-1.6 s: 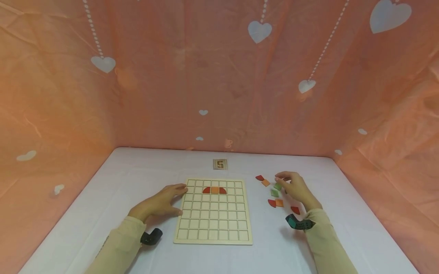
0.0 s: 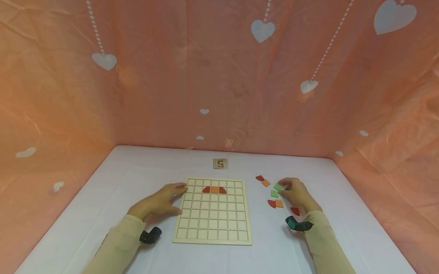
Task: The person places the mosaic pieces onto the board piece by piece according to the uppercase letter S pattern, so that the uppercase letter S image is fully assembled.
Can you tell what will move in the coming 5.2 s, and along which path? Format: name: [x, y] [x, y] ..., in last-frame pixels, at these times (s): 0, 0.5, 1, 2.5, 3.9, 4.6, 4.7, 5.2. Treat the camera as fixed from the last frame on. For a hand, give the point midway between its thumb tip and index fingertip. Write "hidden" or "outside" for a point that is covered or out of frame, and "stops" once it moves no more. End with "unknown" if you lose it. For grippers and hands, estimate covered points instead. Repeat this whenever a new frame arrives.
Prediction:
light green square mosaic tile: [279, 186] [278, 186] [273, 180] [227, 183] [207, 197] stops
right hand: [275, 189] [276, 189] [270, 182] [225, 184] [203, 197] stops

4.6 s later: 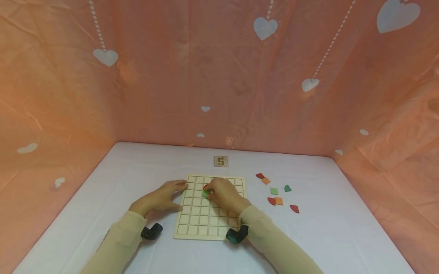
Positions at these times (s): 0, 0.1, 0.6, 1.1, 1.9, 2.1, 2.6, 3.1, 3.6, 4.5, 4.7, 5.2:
right hand: [202, 193] [202, 194] [202, 194] [201, 194] [209, 192] [214, 191] [231, 180] [245, 174] [256, 174] [257, 177] [257, 177] [252, 176]

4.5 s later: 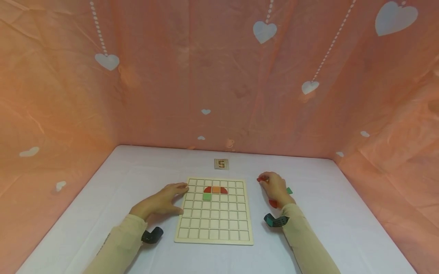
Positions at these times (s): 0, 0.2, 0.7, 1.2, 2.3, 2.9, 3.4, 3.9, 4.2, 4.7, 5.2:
red quarter-circle mosaic tile: [261, 179] [260, 179] [256, 177] [250, 178] [234, 186] [223, 193] [217, 199] [211, 202] [210, 203] [208, 205] [207, 205]
right hand: [258, 180] [257, 179] [253, 178] [247, 179] [230, 188] [219, 194] [213, 199] [207, 204] [205, 205] stops

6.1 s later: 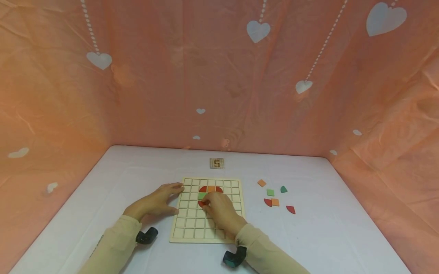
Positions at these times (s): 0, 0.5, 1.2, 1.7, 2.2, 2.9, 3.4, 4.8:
right hand: [199, 205] [199, 208] [199, 206] [203, 201] [208, 195] [221, 187] [230, 183] [252, 178]

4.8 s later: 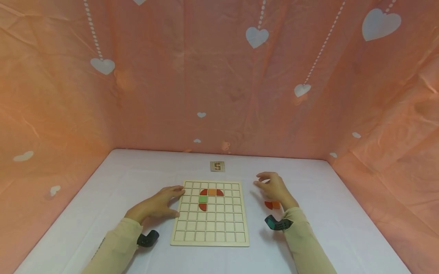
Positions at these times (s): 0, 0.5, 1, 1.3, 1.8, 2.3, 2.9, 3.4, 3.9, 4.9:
orange square mosaic tile: [263, 185] [263, 185] [262, 185] [262, 185] [261, 186] [259, 185] [254, 185] [247, 185] [238, 189] [225, 198]
right hand: [253, 180] [256, 185] [259, 186] [259, 187] [258, 188] [257, 186] [250, 185] [244, 185] [234, 189] [220, 198]

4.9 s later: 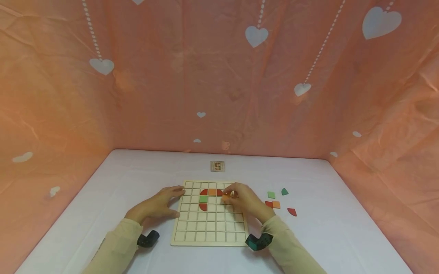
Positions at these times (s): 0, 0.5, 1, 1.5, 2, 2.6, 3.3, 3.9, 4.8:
orange square mosaic tile: [226, 198] [218, 205] [213, 209] stops
right hand: [220, 198] [214, 205] [208, 209] [206, 208] [207, 209] [208, 209] [209, 209] [216, 199] [237, 182]

